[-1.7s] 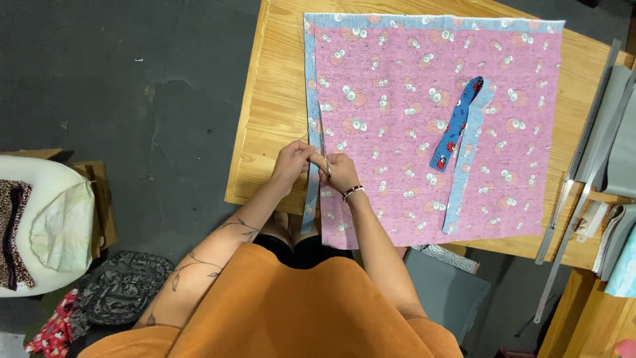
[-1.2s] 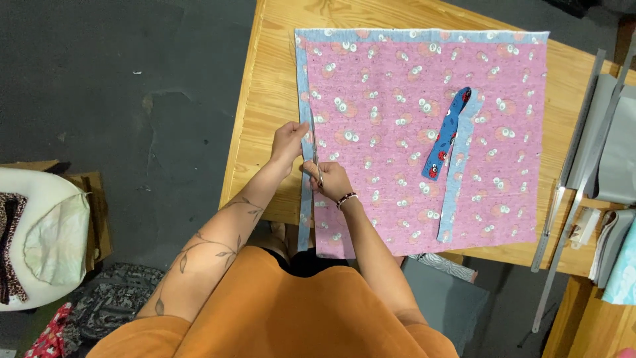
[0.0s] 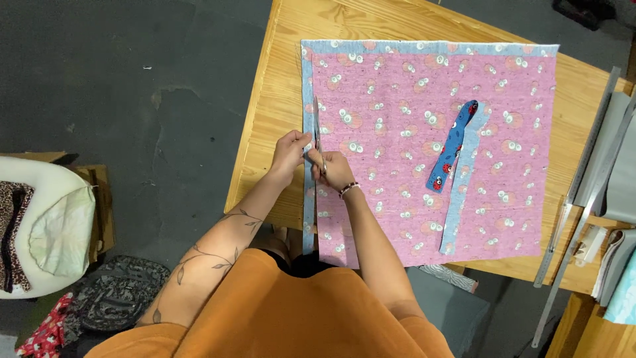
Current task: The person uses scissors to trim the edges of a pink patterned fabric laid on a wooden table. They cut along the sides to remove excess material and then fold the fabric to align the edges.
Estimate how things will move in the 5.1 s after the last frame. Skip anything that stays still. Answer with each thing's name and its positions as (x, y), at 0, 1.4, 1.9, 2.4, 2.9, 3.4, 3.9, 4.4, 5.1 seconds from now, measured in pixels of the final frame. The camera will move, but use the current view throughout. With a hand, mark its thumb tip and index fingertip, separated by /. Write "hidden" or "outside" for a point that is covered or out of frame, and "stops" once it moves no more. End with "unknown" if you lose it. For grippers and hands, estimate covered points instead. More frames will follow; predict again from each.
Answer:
metal scissors: (320, 145) (317, 135) (318, 135) (315, 111) (314, 110) (314, 102) (314, 97) (371, 125) (391, 185)
narrow blue fabric strip: (309, 164) (306, 159) (306, 152) (303, 151) (303, 152) (303, 152) (297, 144) (282, 140) (241, 196)
left hand: (309, 135)/(308, 143) (306, 137)/(307, 145) (306, 93)/(306, 101) (304, 95)/(305, 105) (303, 97)/(303, 106) (300, 98)/(301, 107) (289, 96)/(291, 104) (268, 83)/(271, 86) (249, 178)/(250, 181)
right hand: (305, 147)/(313, 177) (301, 137)/(312, 162) (304, 147)/(312, 171) (301, 111)/(308, 141) (298, 114)/(309, 139) (297, 104)/(308, 128) (298, 96)/(308, 130) (341, 129)/(358, 143) (377, 206)/(392, 198)

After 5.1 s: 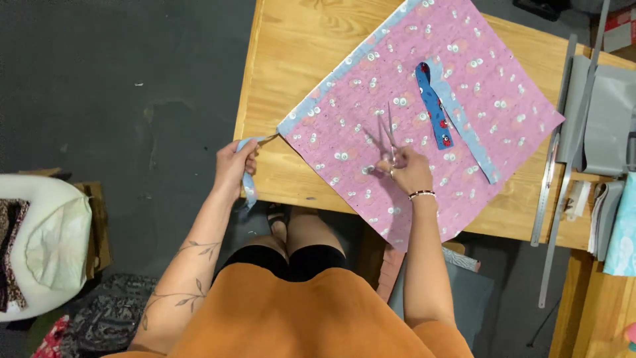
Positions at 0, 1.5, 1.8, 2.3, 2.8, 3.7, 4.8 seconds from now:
pink patterned fabric: (422, 114) (439, 117) (439, 117) (432, 116) (437, 111) (422, 144) (415, 166)
metal scissors: (390, 144) (318, 135) (381, 128) (508, 114) (432, 153) (345, 216) (318, 249)
narrow blue fabric strip: (246, 174) (309, 184) (329, 133) (449, 124) stops
left hand: (257, 142)/(257, 147) (313, 139)/(318, 149) (327, 101)/(335, 96) (351, 181)/(361, 142) (363, 200)/(362, 165) (319, 220)/(314, 223) (317, 223)/(314, 223)
right hand: (378, 166)/(391, 158) (310, 153)/(301, 164) (347, 160)/(352, 154) (473, 119)/(504, 129) (415, 164)/(443, 166) (328, 230)/(336, 235) (303, 255)/(308, 275)

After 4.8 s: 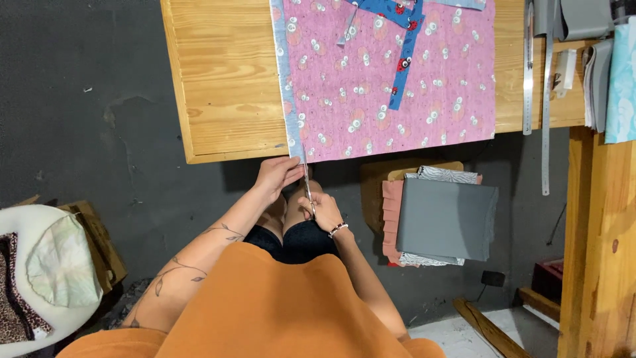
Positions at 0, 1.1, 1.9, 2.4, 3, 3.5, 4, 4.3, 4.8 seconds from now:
pink patterned fabric: (388, 65) (387, 60) (387, 56) (387, 52) (388, 52) (386, 46) stops
metal scissors: (308, 185) (308, 181) (308, 175) (310, 165) (309, 166) (308, 154) (308, 149) stops
left hand: (300, 158)/(298, 161) (300, 159)/(301, 162) (301, 160)/(301, 162) (300, 163)/(302, 164) (298, 132)/(295, 138) (299, 133)/(300, 140) (301, 138)/(301, 143) stops
right hand: (294, 195)/(305, 214) (293, 192)/(308, 211) (292, 181)/(308, 201) (293, 171)/(308, 192) (294, 171)/(311, 192) (292, 161)/(309, 181) (292, 153)/(307, 175) (292, 151)/(308, 173) (293, 155)/(312, 172)

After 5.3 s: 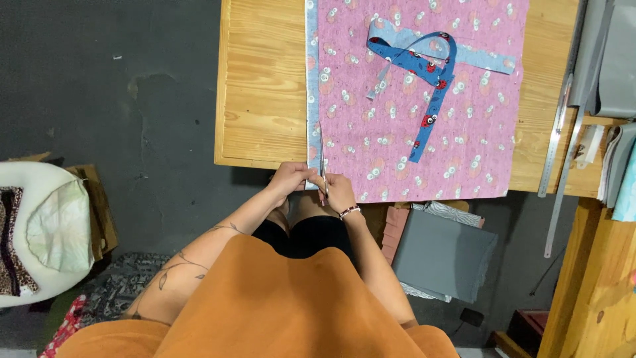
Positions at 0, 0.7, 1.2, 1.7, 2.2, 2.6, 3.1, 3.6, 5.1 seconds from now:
pink patterned fabric: (417, 93) (418, 92) (418, 90) (417, 88) (417, 92) (416, 88) (414, 85) (414, 87) (414, 77)
metal scissors: (324, 169) (324, 171) (323, 163) (323, 150) (319, 156) (320, 150) (321, 144) (322, 143) (322, 125)
left hand: (315, 170)/(312, 176) (315, 171)/(309, 177) (311, 169)/(304, 176) (313, 164)/(309, 169) (314, 126)/(306, 134) (310, 133)/(301, 140) (315, 135)/(304, 145) (312, 142)/(302, 151) (316, 153)/(313, 159)
right hand: (308, 176)/(320, 197) (306, 177)/(319, 199) (312, 173)/(319, 198) (307, 153)/(316, 177) (303, 159)/(313, 182) (307, 161)/(313, 183) (306, 148)/(318, 172) (308, 148)/(319, 172) (307, 131)/(322, 155)

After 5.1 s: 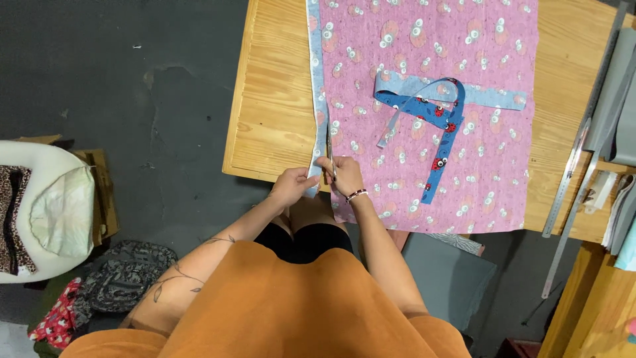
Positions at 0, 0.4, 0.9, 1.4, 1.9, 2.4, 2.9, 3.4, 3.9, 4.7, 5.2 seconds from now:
metal scissors: (331, 152) (332, 145) (334, 141) (336, 135) (333, 123) (329, 119) (329, 108) (329, 99) (326, 93) (324, 79) (323, 64)
left hand: (321, 178)/(318, 182) (325, 180)/(318, 184) (326, 184)/(312, 189) (325, 175)/(315, 176) (325, 177)/(315, 177) (324, 167)/(307, 173) (318, 173)/(327, 170) (323, 175)/(323, 171) (321, 169)/(320, 171) (329, 169)/(318, 177) (326, 174)/(330, 173)
right hand: (314, 157)/(328, 181) (317, 152)/(329, 176) (318, 145)/(333, 169) (324, 133)/(332, 162) (318, 125)/(327, 154) (316, 128)/(329, 153) (314, 111)/(327, 138) (314, 101)/(324, 131) (309, 100)/(324, 125) (308, 83)/(322, 110) (307, 67)/(319, 98)

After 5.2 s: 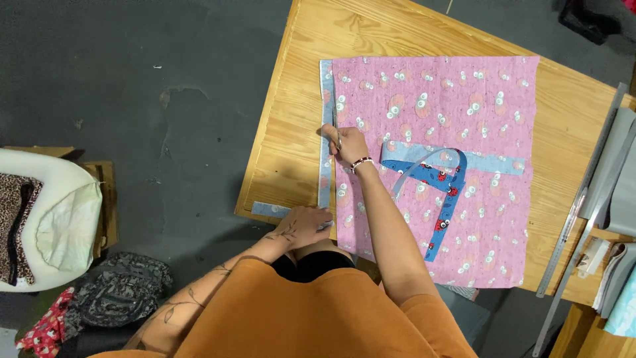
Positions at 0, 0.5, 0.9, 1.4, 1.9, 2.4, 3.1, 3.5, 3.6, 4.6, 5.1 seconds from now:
metal scissors: (336, 121) (335, 111) (334, 109) (334, 99) (373, 114) (351, 118) (362, 127) (362, 127) (362, 127) hidden hidden
wide blue fabric strip: (415, 163) (415, 163) (415, 163) (415, 163) (415, 163) (415, 163) (415, 163) (466, 165) (462, 161) outside outside
narrow blue fabric strip: (458, 180) (458, 180) (458, 180) (458, 180) (458, 180) (458, 180) (458, 180) (444, 191) (438, 188) (635, 236) hidden
narrow blue fabric strip: (325, 178) (325, 179) (324, 179) (323, 181) (320, 179) (292, 208) (463, 181) (411, 191) (414, 191) outside hidden
left hand: (332, 226)/(336, 223) (333, 229)/(333, 226) (331, 229)/(334, 222) (330, 226)/(322, 231) (322, 195)/(314, 195) (302, 187)/(299, 186) (468, 193)/(473, 166) (440, 183)/(438, 150) (440, 182)/(435, 157) (527, 238)/(519, 182) unknown
right hand: (320, 125)/(329, 151) (320, 114)/(329, 142) (317, 114)/(330, 139) (316, 108)/(333, 131) (357, 135)/(375, 140) (359, 143)/(367, 128) (435, 227)/(434, 225) (455, 213)/(457, 208) (461, 202)/(458, 198) outside outside

